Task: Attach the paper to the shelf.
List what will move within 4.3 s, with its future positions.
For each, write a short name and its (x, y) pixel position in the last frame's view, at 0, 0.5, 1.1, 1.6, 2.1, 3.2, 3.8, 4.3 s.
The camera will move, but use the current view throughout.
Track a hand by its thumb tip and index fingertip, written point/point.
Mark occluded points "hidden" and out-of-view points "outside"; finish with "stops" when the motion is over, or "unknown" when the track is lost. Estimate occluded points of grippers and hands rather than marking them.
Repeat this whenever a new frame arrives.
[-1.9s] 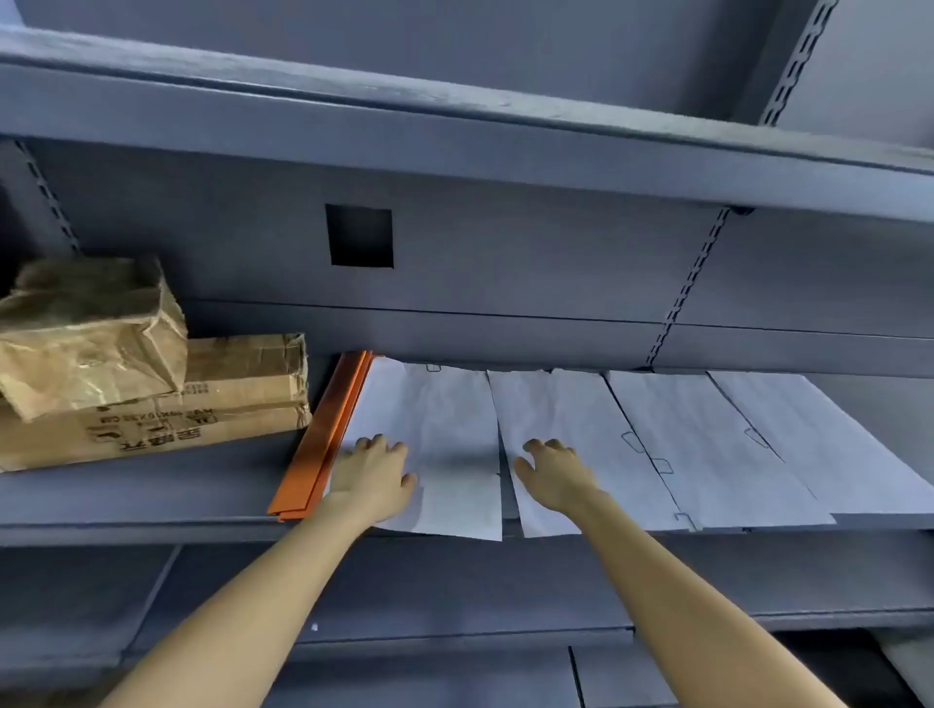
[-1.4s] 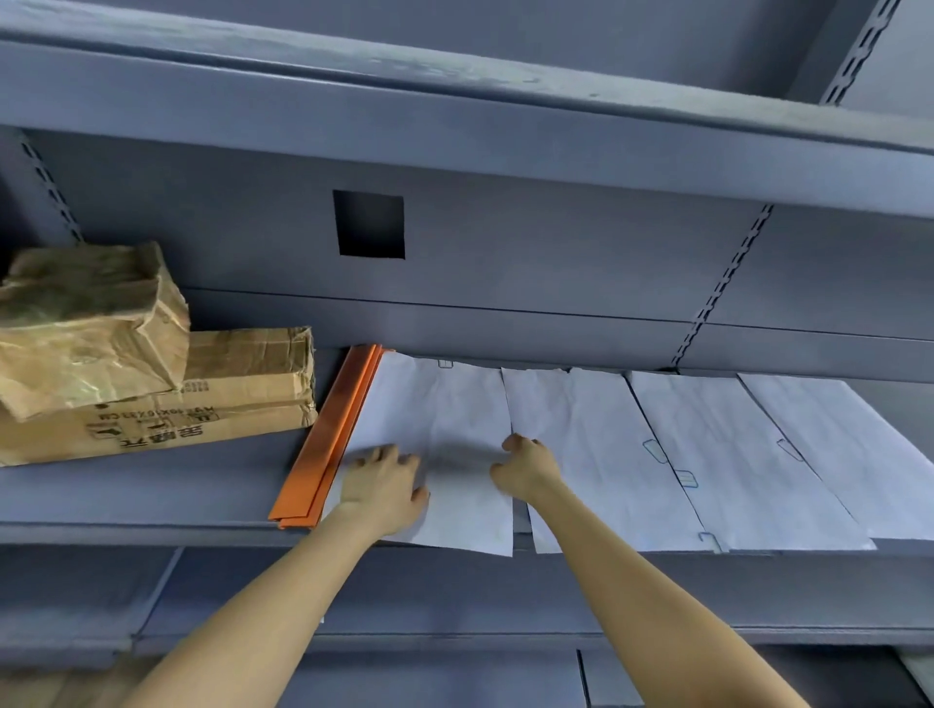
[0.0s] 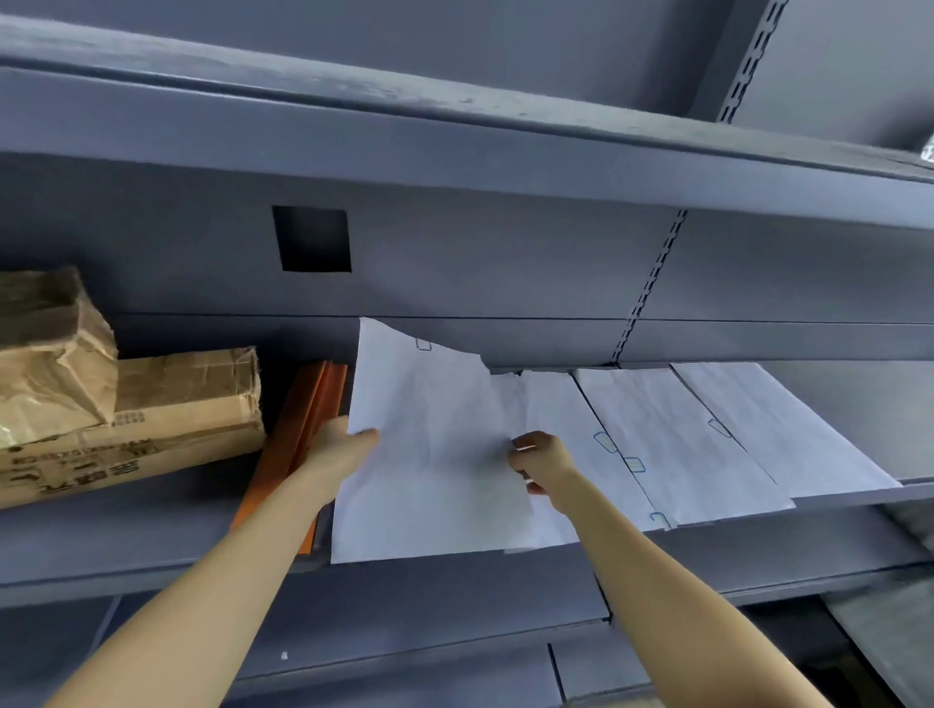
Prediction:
white paper sheet with a small sticker at the top: (426, 450) (430, 446) (428, 448) (427, 453) (419, 455) (134, 561) outside hidden
torn white paper sign with Chinese characters: (572, 450) (572, 450) (562, 448) (555, 450) (552, 450) (342, 467) outside outside
left hand: (371, 432)/(376, 428) (383, 426)/(382, 420) (379, 432)/(383, 423) (372, 442)/(382, 437) (361, 438)/(373, 429) outside outside unknown
right hand: (514, 460)/(508, 449) (586, 476)/(588, 473) (581, 463)/(606, 443) (585, 473)/(612, 448) (611, 449)/(607, 447) (433, 447)/(442, 458) (74, 636)/(51, 685) outside

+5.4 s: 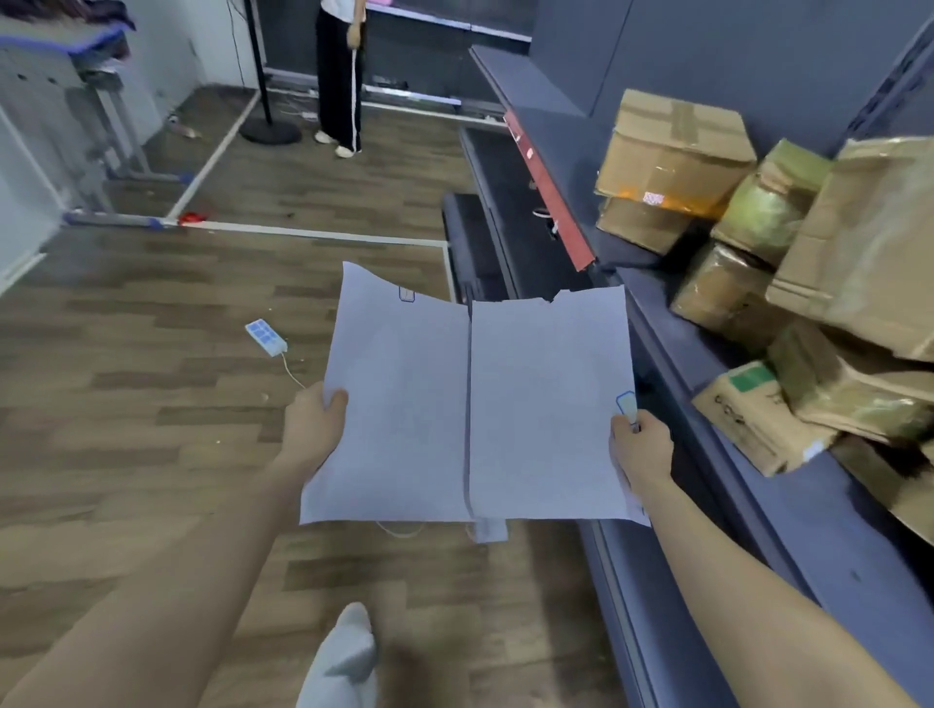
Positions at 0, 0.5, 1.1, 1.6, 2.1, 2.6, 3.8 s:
white paper sheet with a small sticker at the top: (398, 404) (362, 262) (399, 181) (416, 151) (424, 98) (473, 80) (543, 124)
torn white paper sign with Chinese characters: (552, 409) (488, 279) (488, 185) (495, 151) (498, 115) (541, 103) (564, 145)
left hand: (336, 393)/(347, 410) (308, 252)/(307, 264) (368, 168)/(372, 176) (389, 137)/(392, 147) (401, 88)/(404, 97) (453, 75)/(448, 72) (544, 109)/(555, 102)
right hand: (625, 425)/(635, 438) (545, 292)/(549, 290) (530, 196)/(532, 194) (531, 161)/(531, 157) (525, 127)/(524, 122) (562, 117)/(560, 109) (567, 151)/(560, 143)

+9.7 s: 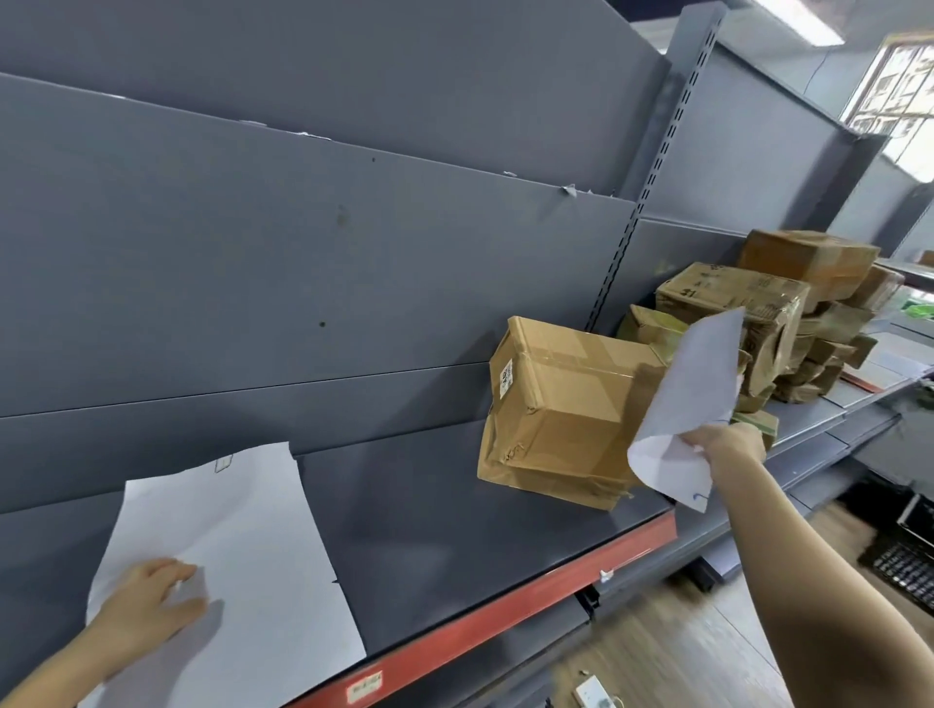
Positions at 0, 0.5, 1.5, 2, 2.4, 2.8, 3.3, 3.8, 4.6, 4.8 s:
white paper sheet with a small sticker at the top: (226, 577) (217, 566) (173, 623) stops
torn white paper sign with Chinese characters: (692, 406) (694, 405) (709, 369) (625, 370) (476, 401) (454, 392) (418, 442) (405, 487) (440, 449) (375, 446)
taped brown cardboard box: (572, 401) (579, 401) (581, 402) (475, 478) (437, 568) (381, 527) (329, 523) (327, 556) (316, 581) (238, 498)
left hand: (192, 620)/(186, 586) (186, 634)/(173, 595) (198, 603)/(169, 545) (190, 605)/(164, 599) (170, 616)/(166, 563) (156, 623)/(158, 564) (137, 539)/(161, 539) (220, 526)/(196, 507) (263, 468)/(240, 436) (270, 421)/(278, 420)
right hand: (681, 436)/(705, 441) (670, 422)/(687, 445) (673, 410)/(675, 425) (638, 422)/(627, 427) (534, 397)/(549, 403) (508, 384)/(516, 395) (446, 451)/(455, 470) (456, 488)/(459, 502) (513, 435)/(515, 457) (457, 418)/(468, 430)

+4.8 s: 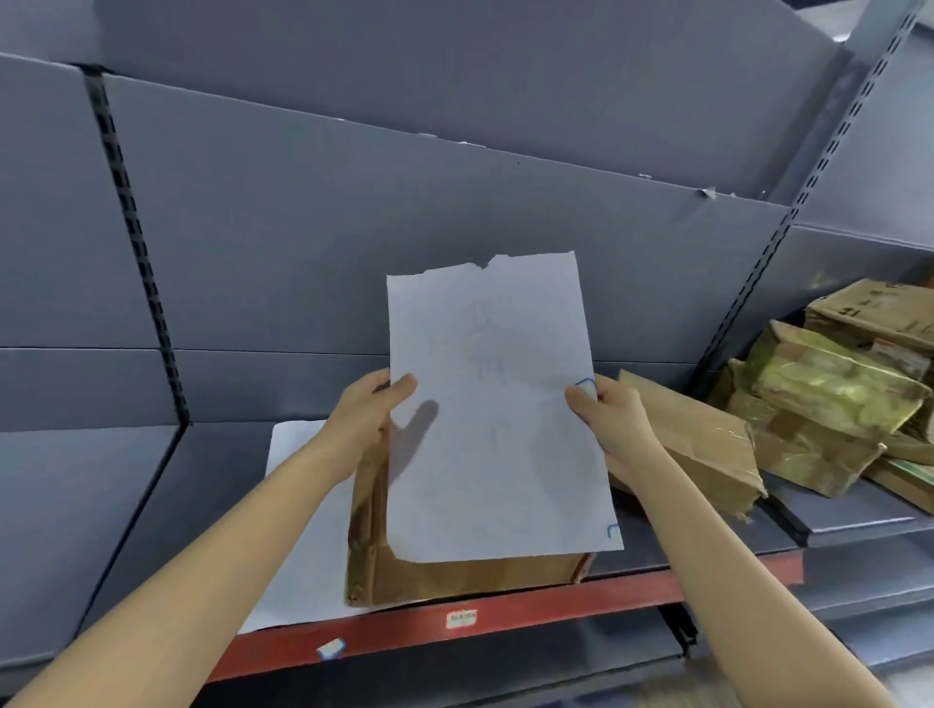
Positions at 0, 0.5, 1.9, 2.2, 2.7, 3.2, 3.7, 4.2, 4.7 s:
torn white paper sign with Chinese characters: (493, 409) (314, 404) outside outside outside outside outside outside outside
left hand: (415, 374)/(419, 376) (225, 409)/(169, 369) outside outside outside outside outside outside outside
right hand: (568, 397)/(578, 408) (382, 366)/(395, 377) outside outside outside outside outside outside outside

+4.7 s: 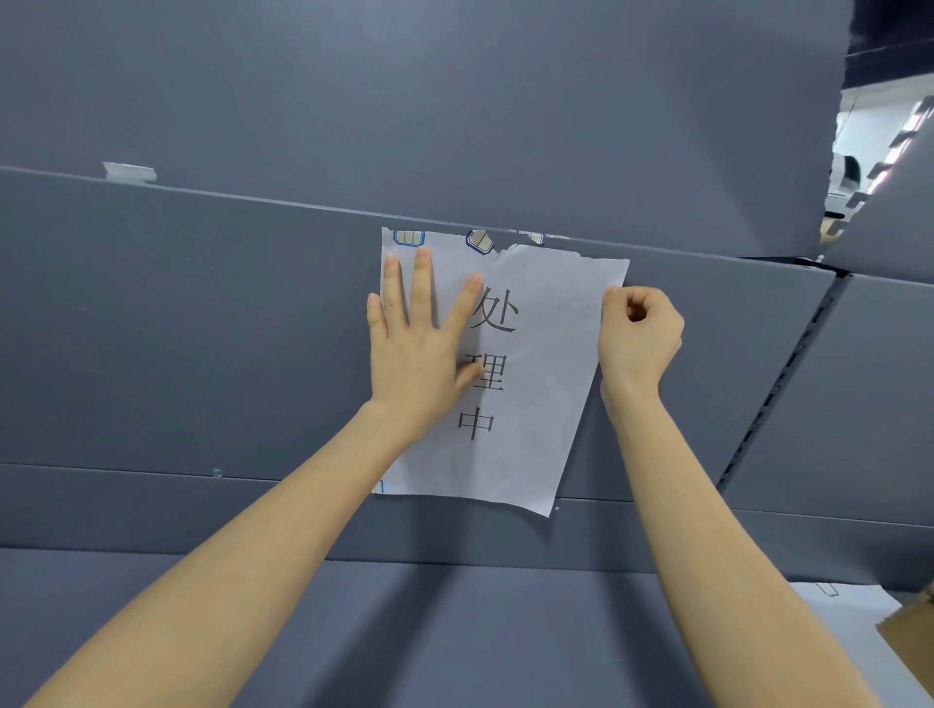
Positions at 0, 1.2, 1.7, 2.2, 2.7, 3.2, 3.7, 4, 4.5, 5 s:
left hand: (473, 370)/(464, 272) (472, 370)/(462, 269) (474, 370)/(465, 266) (478, 369)/(471, 268) (473, 369)/(471, 265) (473, 332)/(448, 249) (467, 337)/(449, 246) (449, 335)/(439, 250) stops
right hand: (617, 290)/(610, 306) (578, 322)/(613, 265) (553, 329)/(597, 268) (552, 323)/(594, 273) (556, 319)/(601, 268) (562, 322)/(601, 261) (548, 316)/(577, 244) (483, 294)/(478, 240) (479, 285)/(479, 236) (484, 228)/(484, 237)

